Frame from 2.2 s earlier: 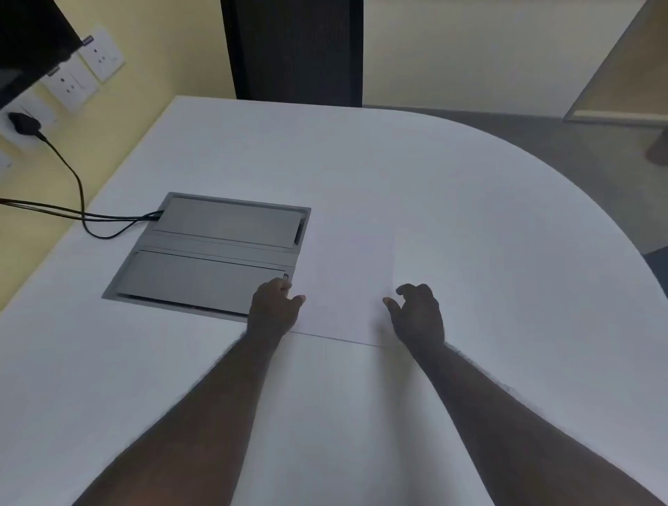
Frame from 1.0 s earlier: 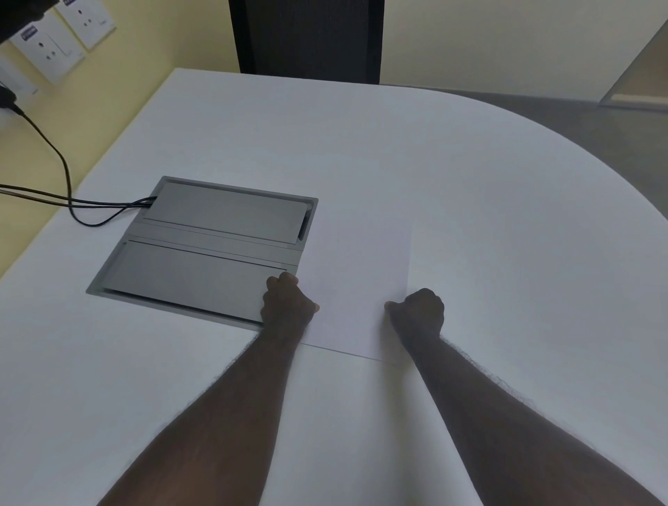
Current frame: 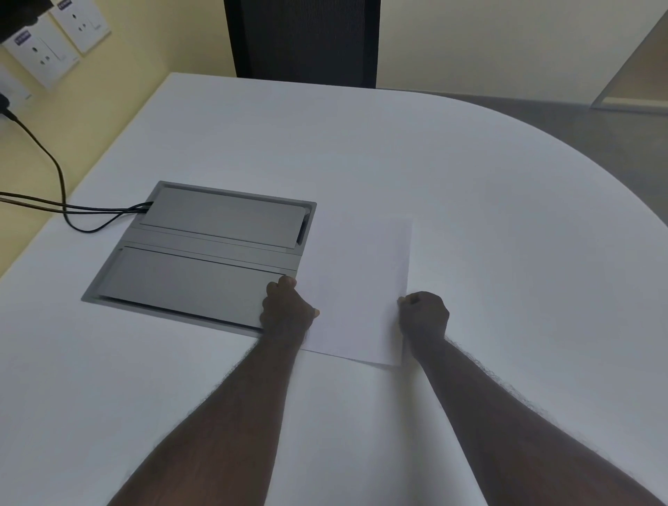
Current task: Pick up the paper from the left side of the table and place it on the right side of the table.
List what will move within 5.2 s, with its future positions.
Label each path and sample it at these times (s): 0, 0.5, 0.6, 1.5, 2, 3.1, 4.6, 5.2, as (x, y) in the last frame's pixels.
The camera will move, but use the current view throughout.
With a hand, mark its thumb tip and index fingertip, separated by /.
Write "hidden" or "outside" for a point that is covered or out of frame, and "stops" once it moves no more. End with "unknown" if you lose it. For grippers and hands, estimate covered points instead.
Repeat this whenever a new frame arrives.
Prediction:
white paper sheet: (355, 287) (353, 284) (354, 284) (346, 283) (335, 293) hidden hidden outside
left hand: (315, 310)/(293, 283) (316, 310)/(293, 284) (315, 310)/(293, 283) (271, 287)/(276, 292) (215, 289)/(227, 296) unknown
right hand: (405, 299)/(401, 306) (405, 295)/(403, 293) (404, 296)/(402, 303) (408, 303)/(419, 318) (441, 316)/(435, 335) unknown

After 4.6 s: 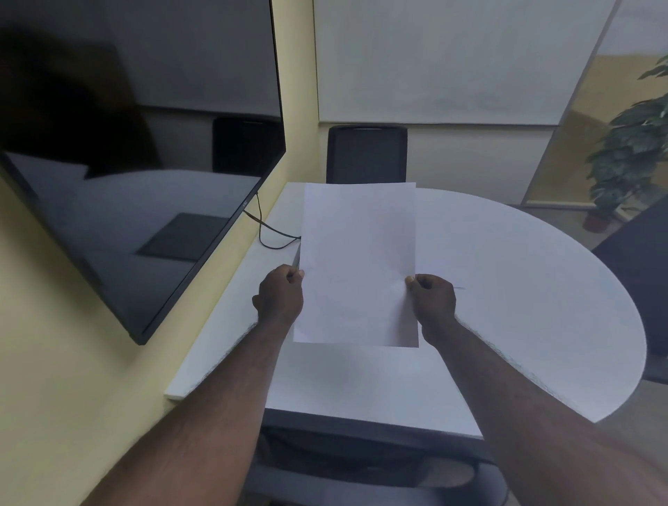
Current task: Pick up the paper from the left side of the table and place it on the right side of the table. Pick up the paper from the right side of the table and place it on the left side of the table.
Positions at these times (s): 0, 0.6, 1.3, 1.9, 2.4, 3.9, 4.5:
white paper sheet: (358, 264) (357, 277) (351, 301) (350, 323) (345, 343) (323, 335) (323, 335)
left hand: (294, 271)/(297, 280) (304, 281)/(307, 286) (303, 299)/(305, 305) (308, 318)/(309, 323) (308, 335)/(307, 340) (335, 295)/(331, 294) (433, 291)/(428, 292)
right hand: (410, 279)/(404, 287) (404, 289)/(409, 299) (389, 310)/(388, 322) (385, 330)/(383, 340) (379, 346)/(378, 349) (421, 312)/(426, 313) (534, 312)/(538, 311)

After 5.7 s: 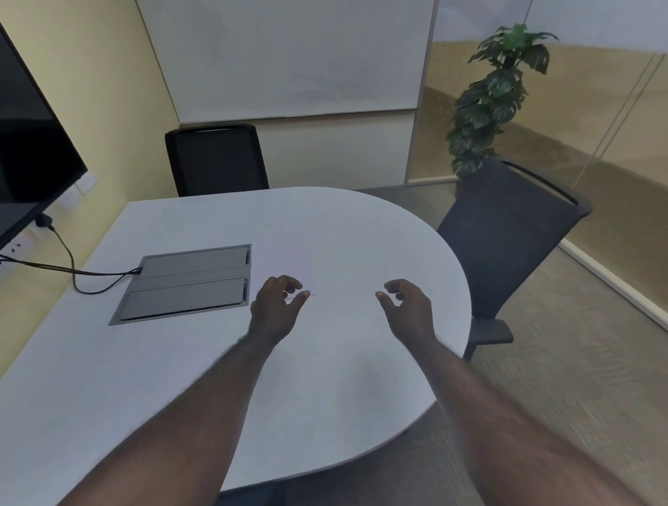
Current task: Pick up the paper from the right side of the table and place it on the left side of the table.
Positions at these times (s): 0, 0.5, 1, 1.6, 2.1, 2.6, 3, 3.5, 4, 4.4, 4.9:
left hand: (306, 291)/(301, 288) (279, 266)/(274, 264) (268, 256)/(263, 253) (261, 266)/(256, 265) (261, 272)/(255, 271) (261, 280)/(252, 277) (264, 283)/(250, 278) (264, 283)/(250, 278) (265, 283)/(251, 276) (255, 279)/(254, 281) (251, 270)/(253, 271)
right hand: (379, 291)/(385, 285) (345, 255)/(352, 249) (326, 243)/(330, 240) (319, 254)/(322, 253) (310, 264)/(315, 264) (306, 272)/(316, 274) (305, 273)/(314, 275) (307, 271)/(311, 272) stops

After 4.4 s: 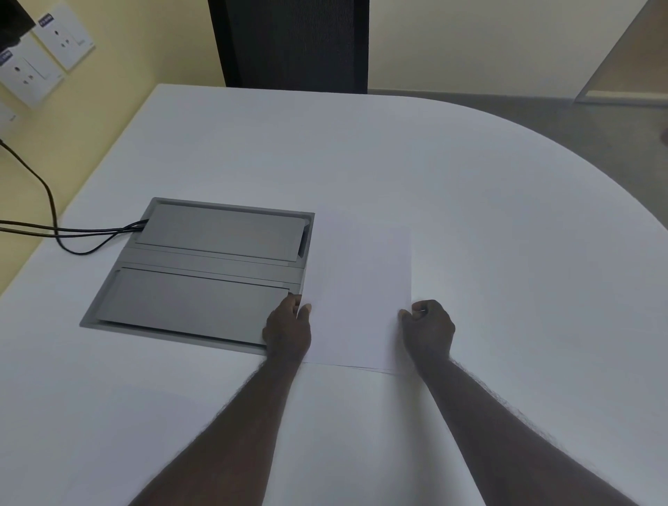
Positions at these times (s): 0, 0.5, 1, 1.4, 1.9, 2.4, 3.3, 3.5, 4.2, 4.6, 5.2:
white paper sheet: (357, 292) (359, 285) (363, 285) (382, 297) (431, 401) outside hidden hidden hidden hidden outside
left hand: (305, 306)/(303, 306) (298, 302)/(303, 300) (296, 319)/(302, 316) (299, 356)/(308, 356) (312, 494)/(324, 483) outside unknown
right hand: (406, 313)/(413, 310) (412, 310)/(412, 314) (437, 311)/(431, 320) (482, 318)/(471, 325) (581, 441)/(559, 440) outside unknown

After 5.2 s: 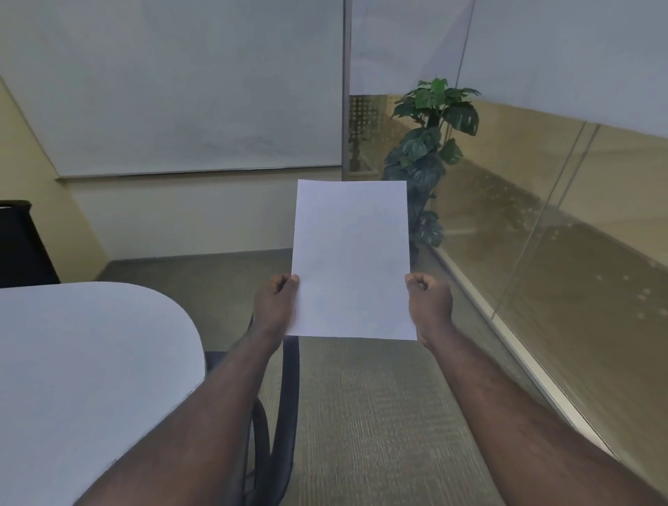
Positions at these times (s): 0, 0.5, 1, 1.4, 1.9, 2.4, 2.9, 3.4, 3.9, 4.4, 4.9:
white paper sheet: (352, 259) (310, 238) (236, 224) (176, 247) (126, 278) (82, 329) (63, 386) (70, 427) (97, 447) stops
left hand: (293, 277)/(300, 287) (261, 259)/(267, 267) (188, 255)/(197, 263) (131, 289)/(143, 293) (88, 332)/(104, 331) (45, 402)/(64, 398) (31, 461)/(48, 455) (46, 499)/(62, 501) outside outside outside
right hand: (410, 277)/(402, 283) (360, 248)/(355, 255) (282, 227)/(279, 232) (226, 242)/(224, 248) (171, 264)/(172, 270) (130, 304)/(132, 307) (116, 346)/(117, 353) (116, 380)/(121, 384) (129, 398)/(134, 403) (133, 402)/(139, 406) (132, 398)/(139, 398)

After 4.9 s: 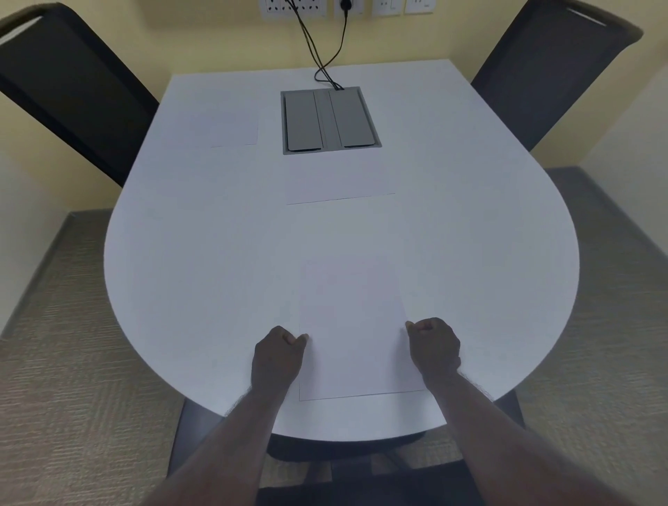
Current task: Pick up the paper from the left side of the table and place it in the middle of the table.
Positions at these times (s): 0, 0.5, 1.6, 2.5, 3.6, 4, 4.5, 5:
white paper sheet: (354, 324) (338, 308) stops
left hand: (303, 335)/(292, 348) (314, 323)/(282, 282) outside/(407, 387) outside outside outside outside/(645, 59) (589, 57)/(563, 48)
right hand: (412, 323)/(414, 330) (406, 305)/(418, 266) outside outside outside outside outside (622, 50)/(615, 33)

